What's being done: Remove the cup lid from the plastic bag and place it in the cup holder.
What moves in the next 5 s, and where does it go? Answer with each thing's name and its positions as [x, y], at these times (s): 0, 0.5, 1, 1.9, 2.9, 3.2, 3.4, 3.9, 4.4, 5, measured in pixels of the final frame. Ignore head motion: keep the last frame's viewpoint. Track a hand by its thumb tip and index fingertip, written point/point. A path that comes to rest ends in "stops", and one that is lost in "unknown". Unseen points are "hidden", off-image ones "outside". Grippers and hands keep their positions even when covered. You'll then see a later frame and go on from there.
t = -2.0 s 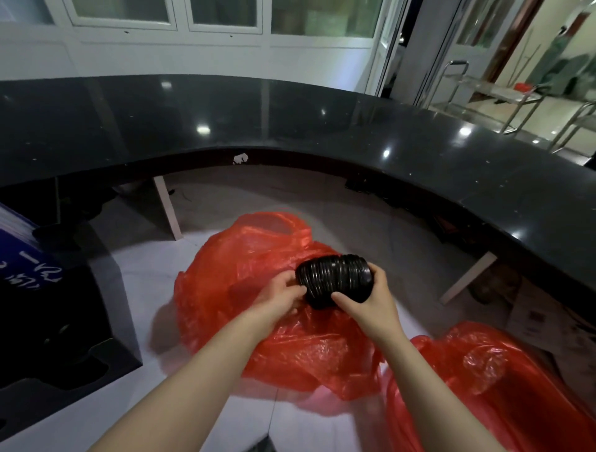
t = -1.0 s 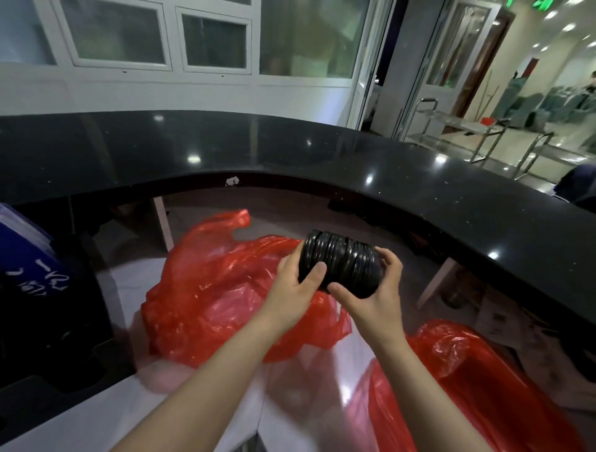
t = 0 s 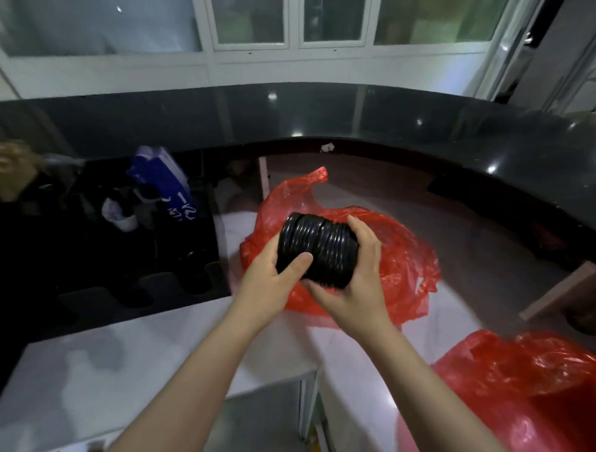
stack of black cup lids: [318, 249] [57, 364] outside [188, 227] [183, 232] [178, 239] [173, 244] [180, 254] stops
left hand: [311, 253]/[307, 234] [32, 368]/[58, 324] outside [174, 233]/[172, 214] [192, 265]/[158, 232] [187, 268]/[154, 229] [186, 269]/[155, 228] [169, 269]/[134, 222] [121, 280]/[110, 239] [16, 367]/[11, 313]
right hand: [304, 277]/[345, 219] [50, 398]/[102, 291] outside [187, 257]/[199, 199] [194, 260]/[180, 208] [188, 267]/[180, 215] [183, 267]/[176, 215] [181, 263]/[167, 221] [165, 261]/[155, 235] [114, 285]/[114, 250]

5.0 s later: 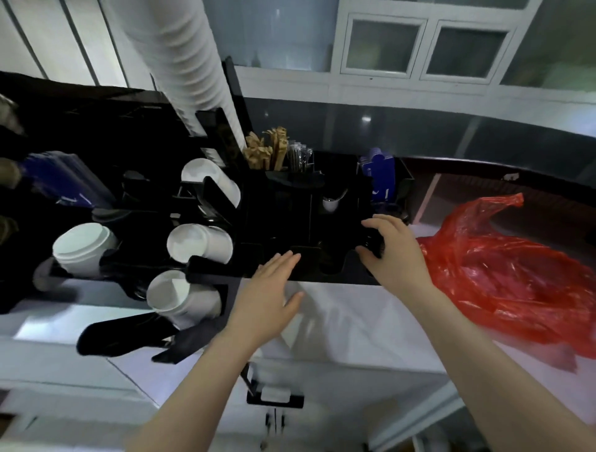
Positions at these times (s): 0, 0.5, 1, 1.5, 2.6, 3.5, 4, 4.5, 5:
short stack of black cup lids: hidden hidden [386, 217] [386, 205] [326, 236] [330, 247] stops
left hand: [302, 287]/[298, 248] [305, 275]/[299, 234] [338, 254]/[329, 215] [338, 266]/[321, 223] [322, 259]/[307, 222] [321, 262]/[314, 229] [321, 264]/[314, 229] stops
right hand: [359, 248]/[363, 222] [378, 237]/[388, 206] [377, 228]/[395, 201] [381, 220]/[396, 187] [328, 256]/[335, 226] [343, 269]/[340, 245] [374, 243]/[387, 215] [376, 251]/[381, 223] [378, 238]/[393, 206]

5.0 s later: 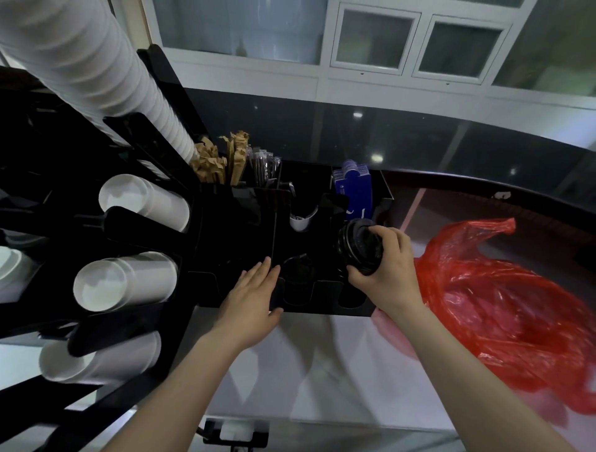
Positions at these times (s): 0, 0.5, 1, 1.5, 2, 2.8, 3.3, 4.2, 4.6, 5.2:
stack of black cup lids: [350, 287] [350, 287] [350, 287] [350, 287] [350, 287] [350, 287] [353, 275] [323, 312] [301, 310] [287, 310]
short stack of black cup lids: [359, 245] [273, 236] [232, 267] stops
left hand: [284, 300]/[277, 256] [241, 288]/[207, 240] [232, 296]/[203, 253] [233, 300]/[221, 258] [247, 299]/[243, 259] [273, 306]/[279, 263] [273, 310]/[277, 265] [320, 303]/[313, 288] [293, 302]/[283, 287] [282, 301]/[275, 287]
right hand: [349, 269]/[368, 231] [266, 264]/[281, 218] [233, 281]/[233, 248] [259, 275]/[252, 247] [317, 295]/[312, 279] [345, 290]/[346, 243] [344, 293]/[338, 246] [313, 352]/[318, 278] [362, 281]/[363, 253] [350, 271]/[347, 252]

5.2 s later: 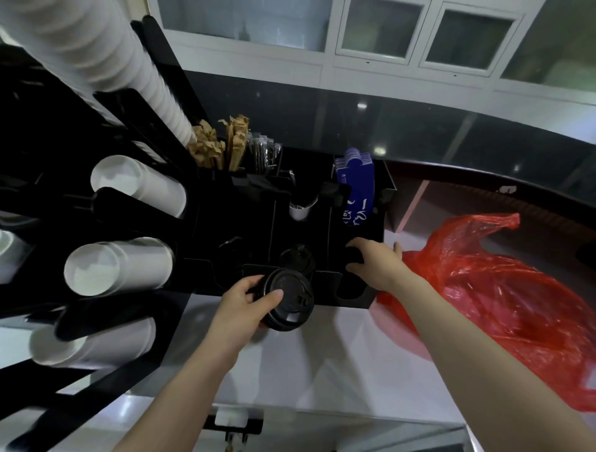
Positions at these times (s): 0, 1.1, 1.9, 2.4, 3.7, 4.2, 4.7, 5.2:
stack of black cup lids: [284, 299] [294, 279] [273, 274] [274, 274] [225, 280] [238, 282] [243, 290] [251, 297]
left hand: [279, 291]/[272, 276] [291, 282]/[282, 258] [272, 278]/[263, 253] [271, 277]/[263, 253] [220, 281]/[211, 259] [232, 283]/[223, 260] [233, 290]/[230, 267] [238, 291]/[241, 270]
right hand: [350, 262]/[347, 244] [329, 265]/[331, 250] [338, 297]/[342, 252] [350, 287]/[343, 257] [290, 275]/[291, 225] [347, 268]/[364, 221] [337, 288]/[343, 243] [339, 278]/[343, 243]

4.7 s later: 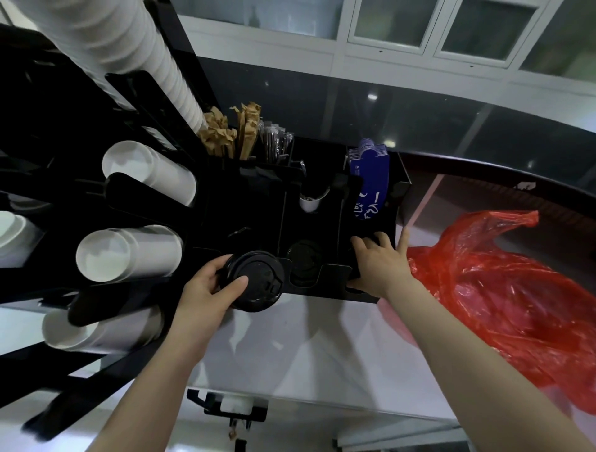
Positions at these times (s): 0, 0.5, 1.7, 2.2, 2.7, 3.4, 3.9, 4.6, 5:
stack of black cup lids: [252, 281] [260, 288] [271, 285] [269, 287] [266, 286] [250, 293] [229, 302] [240, 293] [255, 292]
left hand: [242, 280]/[239, 257] [247, 281]/[250, 261] [262, 281]/[262, 259] [259, 281]/[260, 260] [255, 282]/[256, 261] [240, 288]/[239, 266] [226, 297]/[217, 277] [237, 288]/[231, 270] [253, 287]/[248, 267]
right hand: [345, 282]/[353, 236] [348, 272]/[352, 236] [342, 284]/[352, 241] [352, 289]/[357, 240] [354, 277]/[350, 233] [308, 275]/[304, 238] [247, 275]/[229, 243] [291, 262]/[281, 225] [358, 277]/[362, 235]

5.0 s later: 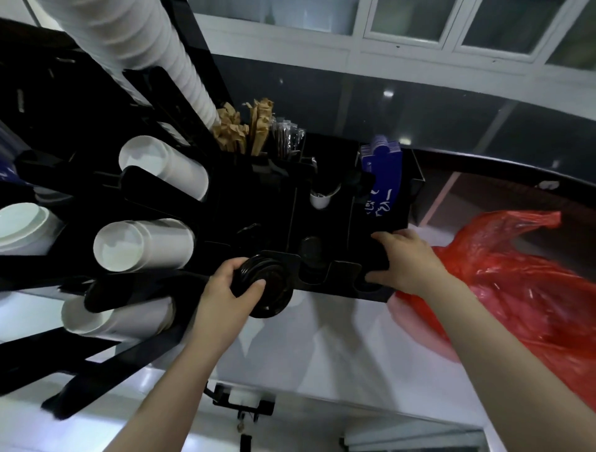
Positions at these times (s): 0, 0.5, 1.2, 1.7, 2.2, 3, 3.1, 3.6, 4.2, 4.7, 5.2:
stack of black cup lids: [264, 286] [266, 298] [302, 325] [181, 430] hidden outside outside outside [75, 237] [83, 237] [91, 239]
left hand: [262, 281]/[257, 262] [263, 295]/[259, 276] [304, 330]/[286, 311] [191, 437]/[153, 418] unknown
right hand: [368, 275]/[373, 233] [368, 266]/[375, 215] [300, 363]/[300, 292] outside/[180, 372] outside outside outside outside/[8, 216] [60, 261]/[85, 206] [64, 257]/[99, 207] [75, 261]/[105, 212]

